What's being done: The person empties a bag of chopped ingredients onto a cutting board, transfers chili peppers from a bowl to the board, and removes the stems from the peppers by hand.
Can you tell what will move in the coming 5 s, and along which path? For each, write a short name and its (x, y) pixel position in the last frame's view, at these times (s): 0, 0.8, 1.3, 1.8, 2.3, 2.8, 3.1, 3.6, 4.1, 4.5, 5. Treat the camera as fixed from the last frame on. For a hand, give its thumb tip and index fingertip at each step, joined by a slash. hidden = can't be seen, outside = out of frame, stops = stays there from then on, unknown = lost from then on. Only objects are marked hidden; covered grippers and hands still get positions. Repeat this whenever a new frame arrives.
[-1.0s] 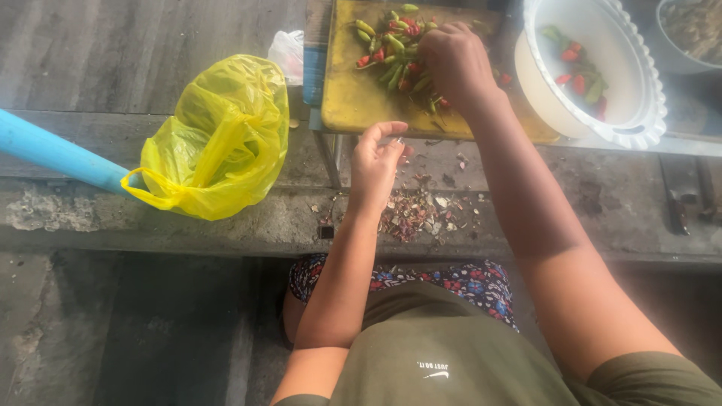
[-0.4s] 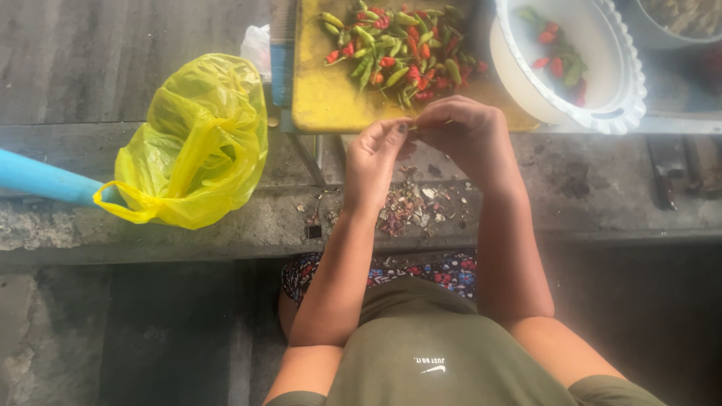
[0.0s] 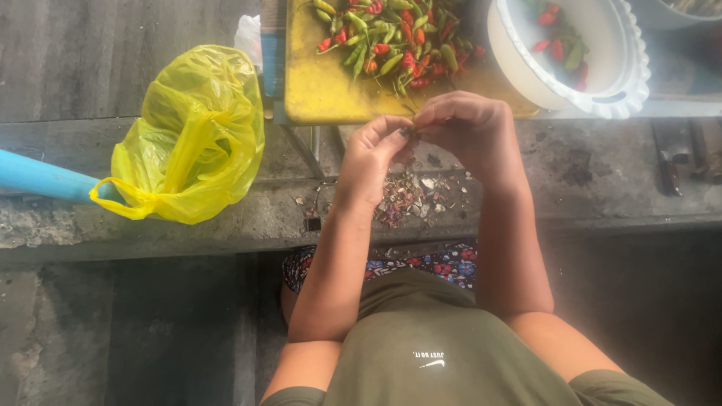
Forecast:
red chili pepper: hidden hidden hidden (444, 97) (434, 122) (423, 138) (428, 133) hidden hidden hidden hidden
red chili pepper: hidden hidden hidden hidden hidden hidden hidden hidden hidden (432, 87) (418, 123)
left hand: (405, 129)/(411, 125) (398, 134)/(402, 120) (388, 135)/(393, 120) (396, 131)/(400, 116) (400, 127)/(405, 120) (402, 134)/(407, 134) (396, 131)/(401, 126) (391, 135)/(396, 121) (388, 134)/(396, 118) (391, 130)/(398, 115) (402, 127)/(409, 121)
right hand: (421, 133)/(423, 120) (548, 37)/(559, 2) (414, 84)/(404, 75) (453, 71)/(445, 59) (417, 130)/(417, 113) (430, 133)/(420, 127) (436, 128)/(428, 123) (528, 38)/(528, 14) (427, 97)/(422, 83) (425, 96)/(422, 79) (418, 126)/(421, 114)

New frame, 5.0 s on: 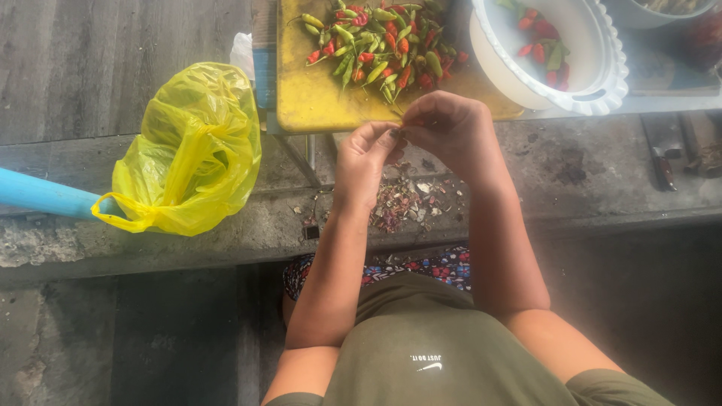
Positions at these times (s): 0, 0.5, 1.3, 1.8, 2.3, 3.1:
left hand: (393, 130)/(399, 125) (395, 137)/(400, 137) (388, 143)/(396, 134) (388, 141)/(395, 133) (392, 120)/(395, 101) (392, 105)/(398, 103)
right hand: (408, 130)/(410, 117) (416, 130)/(414, 122) (461, 57)/(453, 51) (424, 98)/(427, 77) (420, 98)/(419, 83) (410, 108)/(408, 96)

